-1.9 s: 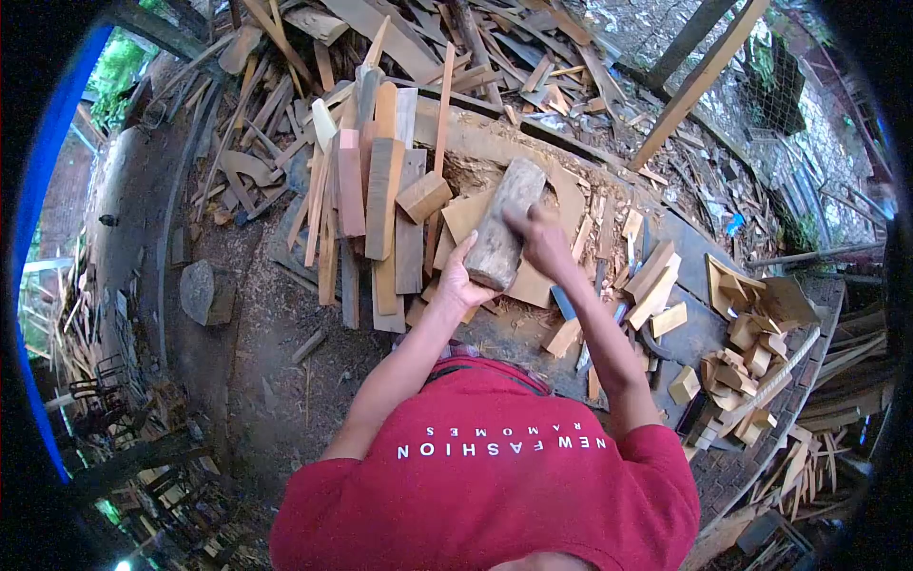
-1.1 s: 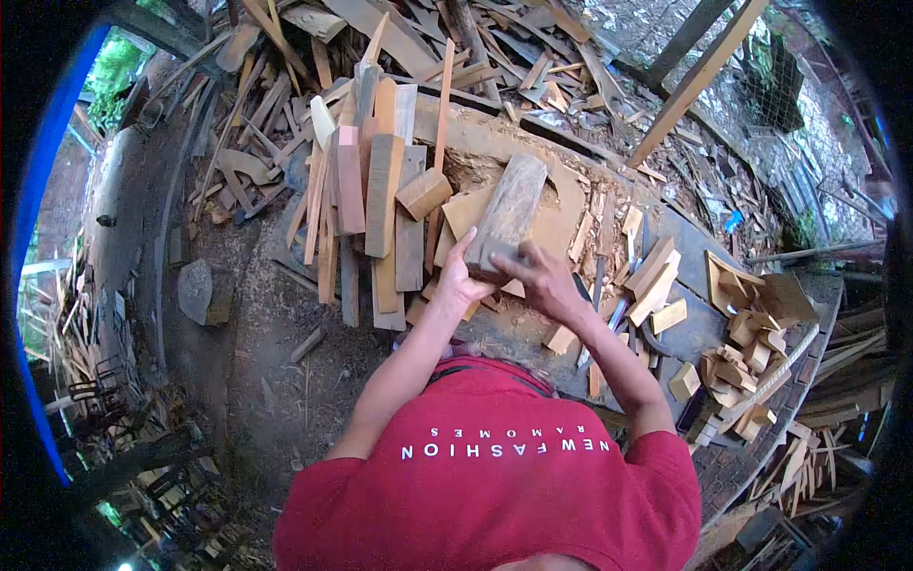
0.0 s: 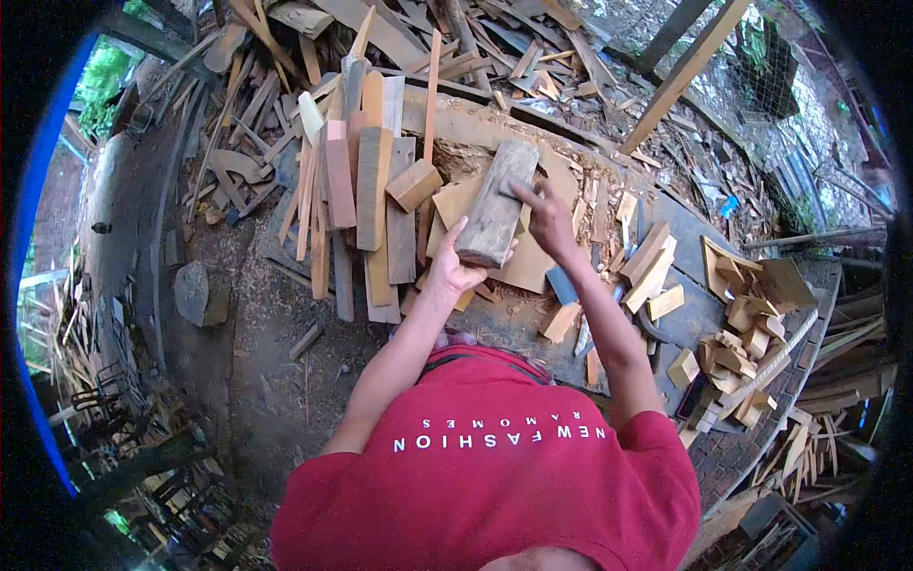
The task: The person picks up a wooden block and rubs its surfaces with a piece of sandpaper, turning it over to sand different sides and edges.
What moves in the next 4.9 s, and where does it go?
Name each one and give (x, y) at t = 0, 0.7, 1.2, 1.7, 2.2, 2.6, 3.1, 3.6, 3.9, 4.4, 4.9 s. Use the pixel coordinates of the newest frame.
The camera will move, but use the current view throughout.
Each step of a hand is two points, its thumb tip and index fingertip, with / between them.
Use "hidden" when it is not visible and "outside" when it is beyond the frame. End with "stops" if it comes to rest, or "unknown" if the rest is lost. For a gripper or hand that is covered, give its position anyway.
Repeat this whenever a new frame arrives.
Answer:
folded gray sandpaper: (515, 188) (499, 172) (477, 209) (504, 133) (477, 234) (511, 128) (475, 251) (504, 129) (476, 234) (508, 124) (475, 237)
left hand: (467, 217)/(498, 217) (461, 222)/(479, 228) stops
right hand: (533, 207)/(511, 186) (520, 190)/(498, 173) (505, 229)/(478, 208) (524, 151)/(505, 134) (514, 256)/(481, 234) (528, 147)/(507, 131) (505, 276)/(472, 251) (513, 147)/(498, 133) (507, 256)/(478, 234) (521, 139)/(503, 126) (504, 257)/(472, 237)

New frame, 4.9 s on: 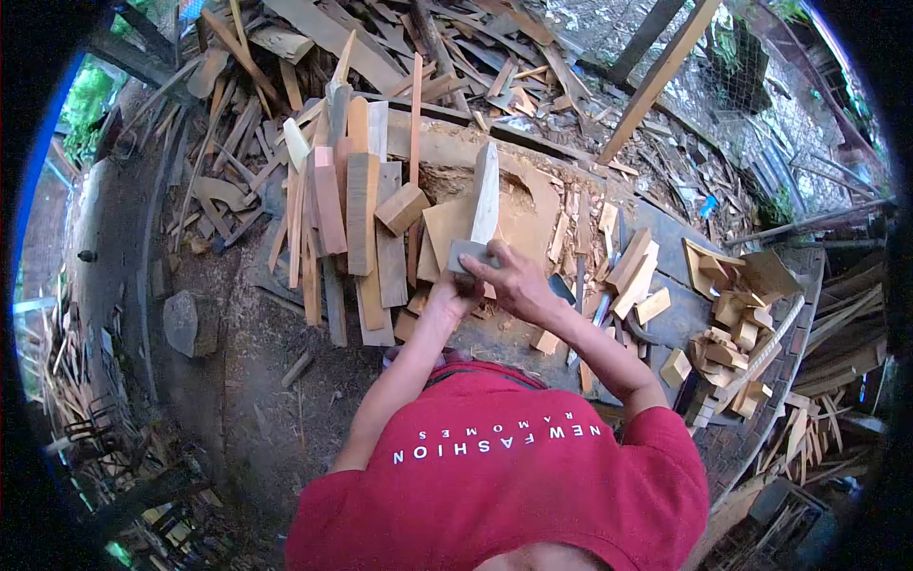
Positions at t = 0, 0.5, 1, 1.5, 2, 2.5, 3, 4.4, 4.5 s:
curved pale wooden block: (482, 210) (479, 215) (480, 224) (478, 246) (481, 236) (478, 236) (471, 243) stops
folded gray sandpaper: (466, 257) (485, 152) (491, 170) (481, 222) (471, 254) (460, 259) (466, 218) (481, 183) (501, 171)
left hand: (455, 248)/(471, 249) (448, 243)/(474, 250) (467, 237)/(488, 245) (443, 252)/(480, 251) (440, 251)/(472, 248) (434, 257)/(460, 252) stops
right hand: (495, 274)/(464, 257) (494, 167)/(479, 153) (500, 193)/(488, 168) (495, 242)/(476, 222) (489, 276)/(468, 254) (487, 279)/(459, 260) (489, 238)/(466, 219) (498, 203)/(478, 184) (508, 185)/(490, 164)

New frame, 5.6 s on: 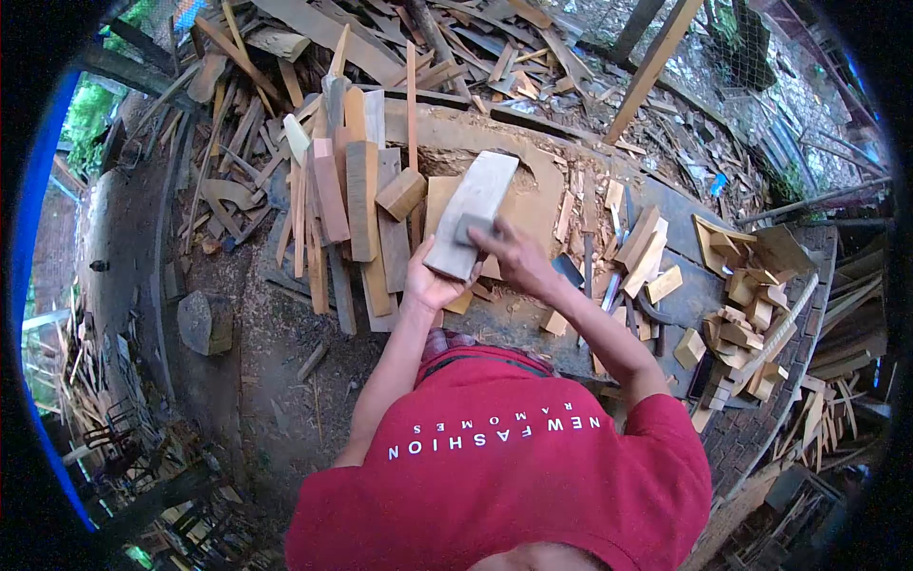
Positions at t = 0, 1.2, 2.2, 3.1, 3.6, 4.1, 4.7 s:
folded gray sandpaper: (474, 231) (470, 232) (462, 258) (483, 224) (488, 210) (495, 218) (469, 247)
left hand: (429, 235)/(462, 227) (445, 231)/(475, 222) (447, 233)/(479, 226) (451, 234)/(478, 223) (454, 237)/(478, 224) (440, 239)/(471, 233) (442, 248)/(458, 241)
right hand: (503, 249)/(472, 231) (491, 258)/(468, 235) (487, 283)/(464, 263) (506, 248)/(485, 221) (506, 234)/(489, 209) (520, 245)/(494, 216) (491, 281)/(469, 249)

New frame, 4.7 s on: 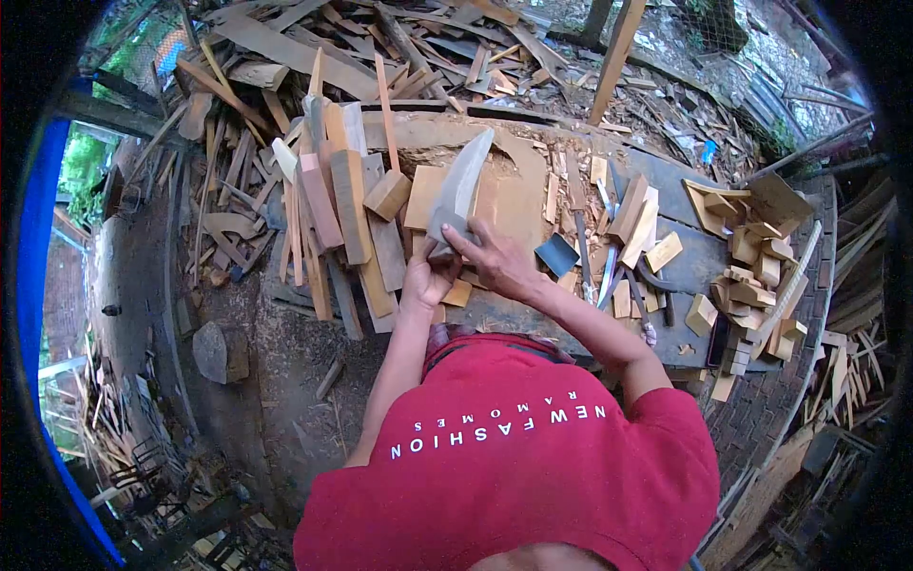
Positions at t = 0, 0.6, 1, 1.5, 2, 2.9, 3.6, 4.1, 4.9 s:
curved pale wooden block: (456, 194) (456, 201) (453, 201) (453, 202) (455, 197) (454, 204) (453, 204) (440, 200) (438, 196)
folded gray sandpaper: (448, 228) (467, 165) (473, 166) (464, 172) (439, 229) (492, 134) (485, 136) (434, 223) (429, 248)
left hand: (427, 237)/(442, 228) (432, 240)/(453, 232) (429, 239)/(455, 232) (426, 240)/(451, 232) (421, 246)/(441, 237) (426, 243)/(451, 237) (427, 243)/(451, 236) (403, 238)/(440, 230) (410, 222)/(444, 219)
right hand: (476, 259)/(447, 229) (495, 186)/(464, 166) (496, 185)/(468, 168) (490, 186)/(460, 175) (474, 237)/(439, 220) (511, 150)/(487, 136) (503, 152)/(483, 137) (460, 251)/(430, 226) (460, 258)/(423, 240)

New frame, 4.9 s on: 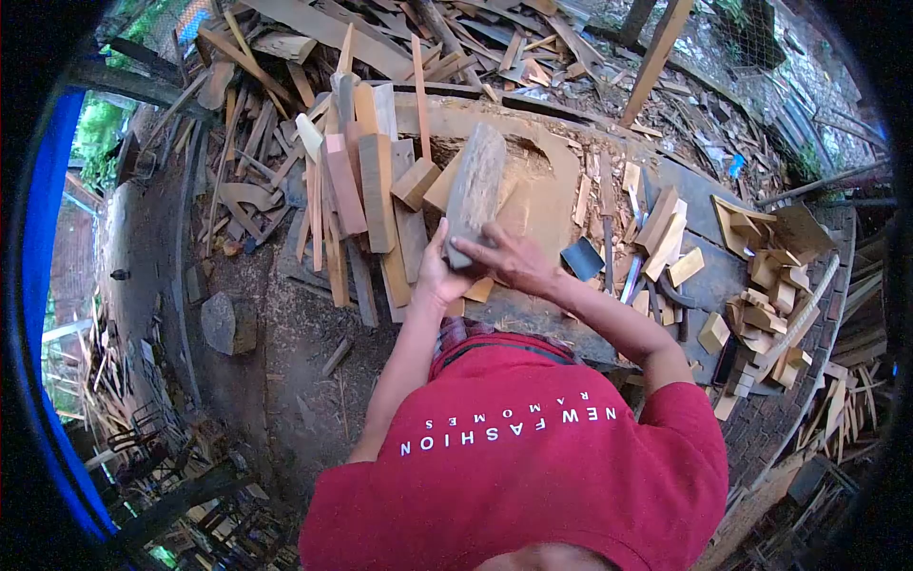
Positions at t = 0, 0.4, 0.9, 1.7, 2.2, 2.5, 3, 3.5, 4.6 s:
folded gray sandpaper: (461, 248) (455, 244) (454, 239) (472, 160) (461, 232) (481, 137) (461, 246) (476, 153) (481, 209)
right hand: (491, 261)/(456, 241) (488, 261)/(455, 244) (484, 253)/(453, 238) (491, 174)/(467, 163) (492, 249)/(457, 231) (500, 154)/(478, 138) (498, 262)/(458, 248) (499, 172)/(474, 158) (505, 227)/(476, 209)

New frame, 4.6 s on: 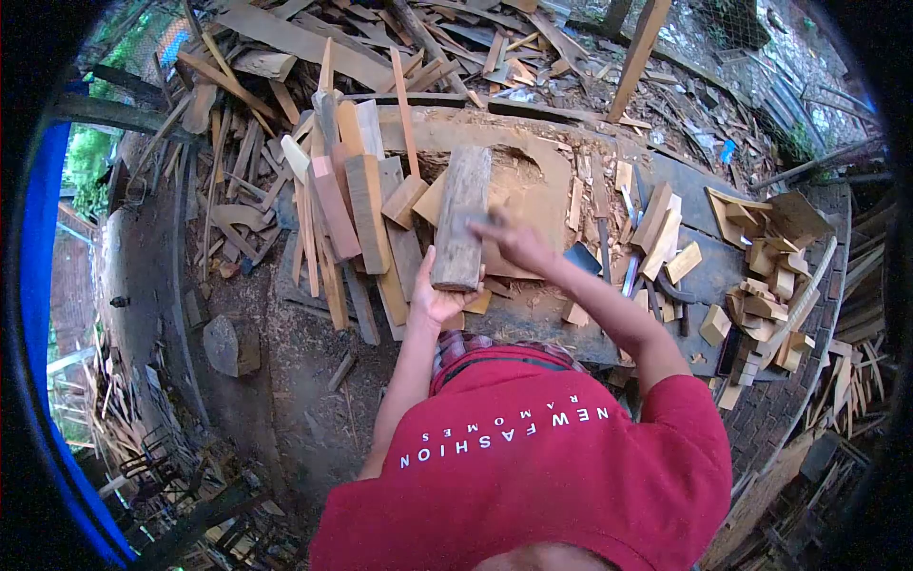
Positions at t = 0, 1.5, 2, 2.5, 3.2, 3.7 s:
folded gray sandpaper: (474, 226) (453, 252) (446, 213) (455, 154) (457, 165) (512, 192)
left hand: (427, 248)/(463, 244) (433, 252)/(466, 245) (431, 247)/(466, 243) (429, 246)/(466, 242) (430, 246)/(467, 243) (459, 255)/(475, 248)
right hand: (499, 241)/(468, 227) (485, 267)/(455, 260) (471, 222)/(447, 217) (473, 166)/(456, 164) (476, 178)/(452, 174) (523, 211)/(516, 196)

